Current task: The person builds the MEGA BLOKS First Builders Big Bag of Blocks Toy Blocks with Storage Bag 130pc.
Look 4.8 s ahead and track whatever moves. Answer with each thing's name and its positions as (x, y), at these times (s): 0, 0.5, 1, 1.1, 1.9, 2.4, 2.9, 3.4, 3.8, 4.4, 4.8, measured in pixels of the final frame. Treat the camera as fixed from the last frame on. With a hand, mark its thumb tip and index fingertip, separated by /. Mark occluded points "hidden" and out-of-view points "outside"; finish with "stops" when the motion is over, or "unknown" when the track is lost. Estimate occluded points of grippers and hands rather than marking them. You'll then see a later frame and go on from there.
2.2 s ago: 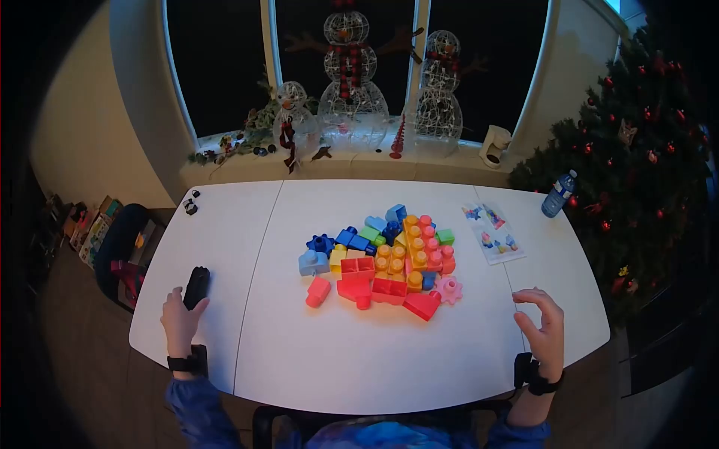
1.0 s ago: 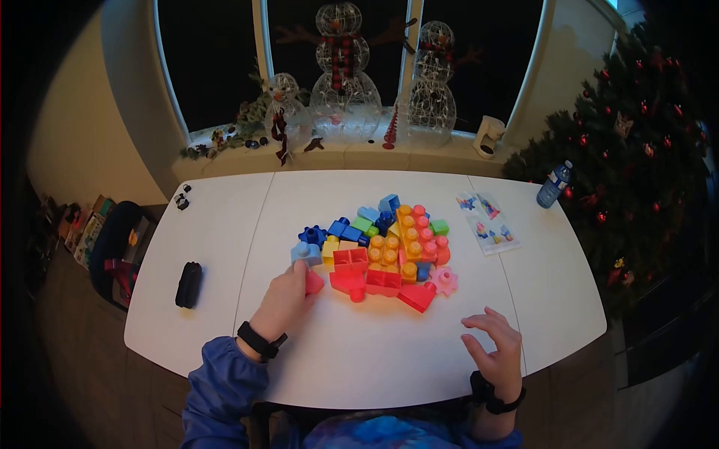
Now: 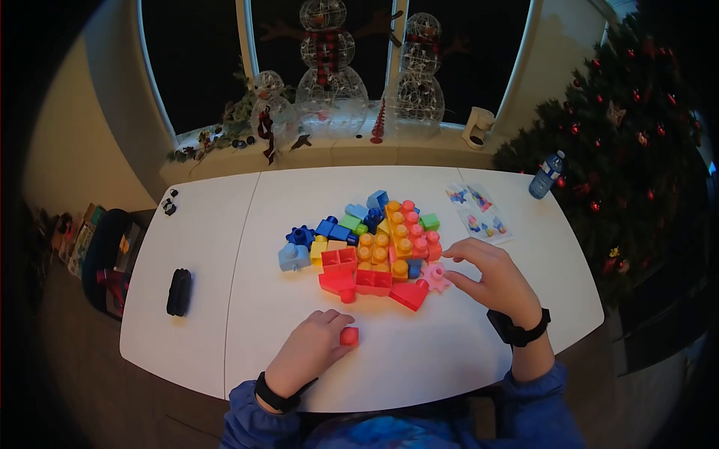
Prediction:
pink single-stud block: hidden hidden (393, 261) (394, 260) (374, 333) stops
pink single-stud block: (347, 257) (347, 257) (347, 257) (347, 257) (347, 257) (347, 257) (347, 257) (347, 257) (347, 257) (346, 256) (381, 264)
long orange four-stud block: (398, 227) (395, 211) (406, 212) (406, 212) (412, 227) stops
long pink four-stud block: (416, 227) (416, 227) (429, 218) (429, 218) stops
right hand: (447, 273)/(451, 260) (394, 262)/(391, 250) (398, 268)/(396, 253) (399, 267)/(396, 250) (374, 345)/(371, 326) (370, 349)/(366, 329) (371, 348)/(371, 330) (380, 345)/(381, 318) (399, 309)/(403, 285) (352, 264)/(347, 248) (391, 280)/(389, 248)

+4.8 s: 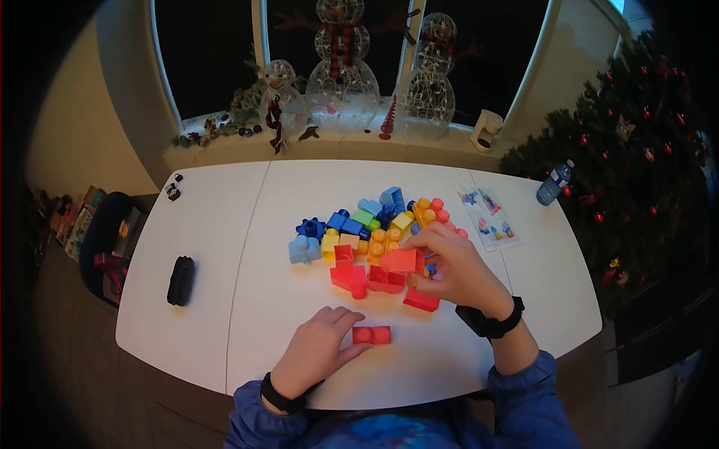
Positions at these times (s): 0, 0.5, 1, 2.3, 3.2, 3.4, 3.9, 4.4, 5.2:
pink single-stud block: (401, 262) (427, 321) (401, 334) (402, 333) stops
pink single-stud block: (344, 254) (344, 254) (344, 254) (338, 251) (426, 330) (421, 332) (421, 328) stops
red sloped block: (349, 278) (349, 278) (349, 278) (349, 278) (349, 278) (349, 278) (349, 278) (354, 282) (362, 323)
left hand: (367, 344)/(360, 322) (373, 345)/(372, 325) (375, 344)/(374, 328) (343, 263)/(342, 242) (370, 348)/(368, 318) (369, 346)/(368, 324) (374, 338)/(373, 323) (359, 298)/(361, 265) (376, 349)/(378, 300)
right hand: (410, 278)/(409, 246) (433, 334)/(431, 309) (405, 344)/(407, 327) (417, 344)/(416, 309) (431, 340)/(427, 326) (423, 343)/(418, 328) (416, 339)/(414, 324) (422, 340)/(424, 316) (400, 346)/(396, 321)

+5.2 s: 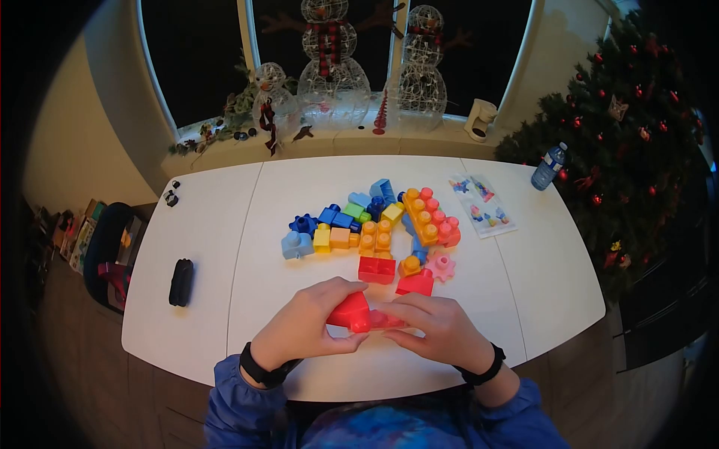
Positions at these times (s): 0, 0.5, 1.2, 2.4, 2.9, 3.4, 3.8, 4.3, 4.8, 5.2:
red sloped block: (349, 312) (354, 342) (347, 342) (350, 338) stops
red two-stud block: (376, 269) (376, 269) (376, 269) (407, 320) (385, 339) stops
red sloped block: (415, 284) (415, 284) (415, 284) (415, 284) (415, 284) (415, 284) (413, 283) (423, 279) (392, 302) (410, 298)
left hand: (363, 337)/(364, 288) (348, 355)/(347, 329) (340, 355)/(338, 334) (357, 349)/(359, 316) (360, 351)/(360, 315) (359, 350)/(360, 315) (358, 350)/(360, 315) (365, 343)/(366, 295) (371, 322)/(380, 292) (377, 334)/(365, 283)
right hand: (388, 334)/(382, 309) (376, 355)/(367, 331) (407, 316)/(410, 302) (422, 340)/(422, 309) (399, 355)/(401, 332) (424, 303)/(431, 280) (420, 299)/(423, 270) (427, 297)/(432, 264) (401, 327)/(397, 288) (427, 311)/(423, 287)

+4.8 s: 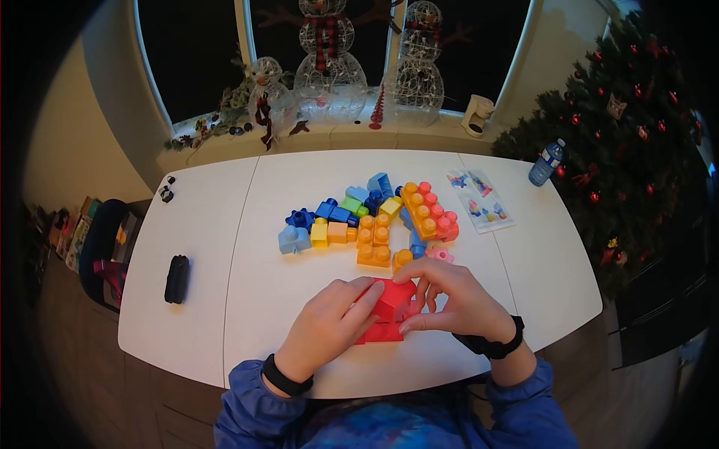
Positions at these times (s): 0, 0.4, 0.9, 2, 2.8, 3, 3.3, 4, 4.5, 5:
pink single-stud block: (354, 316) (354, 316) (354, 316) (356, 304) (351, 302) (351, 302) (351, 302) (351, 302) hidden hidden
red sloped block: (359, 336) (359, 336) (346, 336) (353, 316) (341, 316) stops
red two-stud block: (384, 332) (384, 332) (384, 332) (382, 318) stops
red sloped block: (392, 297) (412, 294) (416, 332) (407, 312) (414, 310) stops
long orange four-stud block: (418, 210) (418, 210) (418, 210) (418, 210) (418, 210) (418, 210) (418, 210) (418, 209) (378, 289) (380, 297)
left hand: (371, 318)/(380, 287) (377, 330)/(365, 278) (360, 351)/(351, 301) (366, 333)/(363, 298) (358, 334)/(343, 292) (357, 336)/(346, 293) (354, 332)/(346, 295) (356, 326)/(340, 287) (346, 304)/(344, 271) (346, 308)/(350, 291)
right hand: (401, 323)/(397, 283) (428, 306)/(424, 282) (421, 344)/(418, 326) (402, 329)/(391, 294) (409, 263)/(404, 251) (409, 263)/(404, 254) (409, 264)/(403, 255) (423, 233)/(433, 223) (416, 297)/(408, 278) (416, 305)/(403, 286)

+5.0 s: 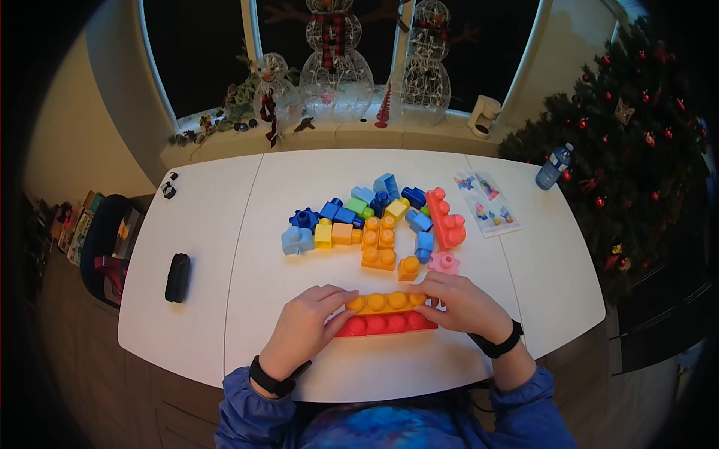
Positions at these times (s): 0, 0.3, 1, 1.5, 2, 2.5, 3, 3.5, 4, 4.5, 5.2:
red sloped block: (352, 327) (352, 327) (352, 327) (352, 327) (352, 327) (352, 327) (352, 327) (337, 322) stops
long pink four-stud block: (442, 218) (442, 218) (442, 218) (419, 254) (388, 325) (386, 323) (384, 324) (387, 321) stops
orange single-stud block: (409, 267) (409, 267) (409, 267) (409, 267) (409, 267) (409, 267) (409, 267) (409, 267) (409, 267) (398, 248) (356, 298)
left hand: (349, 313)/(354, 296) (350, 313)/(355, 297) (350, 319)/(345, 295) (354, 325)/(345, 284) (349, 337)/(351, 319) (352, 333)/(351, 319) (357, 334)/(350, 288) (357, 336)/(354, 294) (389, 281)/(392, 257) (399, 259)/(402, 242) (355, 309)/(363, 290)
right hand: (421, 311)/(409, 291) (419, 311)/(408, 292) (449, 242)/(458, 230) (450, 278)/(454, 260) (421, 332)/(421, 318) (419, 330)/(419, 319) (416, 331)/(422, 292) stops

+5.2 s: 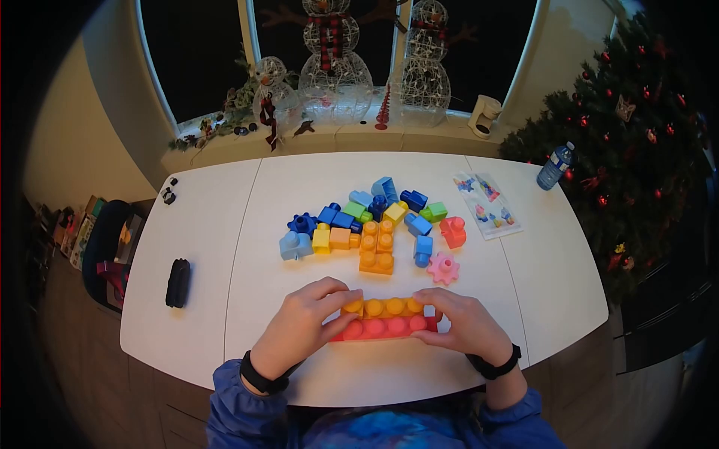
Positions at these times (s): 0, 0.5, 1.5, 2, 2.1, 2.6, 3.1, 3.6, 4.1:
orange two-stud block: (375, 263) (375, 263) (376, 285) (369, 316) (370, 317) stops
orange two-stud block: (385, 236) (385, 236) (385, 236) (385, 236) (385, 236) (385, 236) (385, 236) (393, 242) (399, 316)
left hand: (351, 316)/(360, 296) (359, 327)/(356, 289) (354, 339)/(353, 297) stops
right hand: (415, 336)/(417, 300) (416, 338)/(417, 300) (394, 304)/(405, 287) (375, 336)/(378, 298) (378, 337)/(370, 297) (381, 337)/(371, 301) (388, 253)/(390, 227) (395, 257)/(396, 226) (403, 337)/(398, 298)

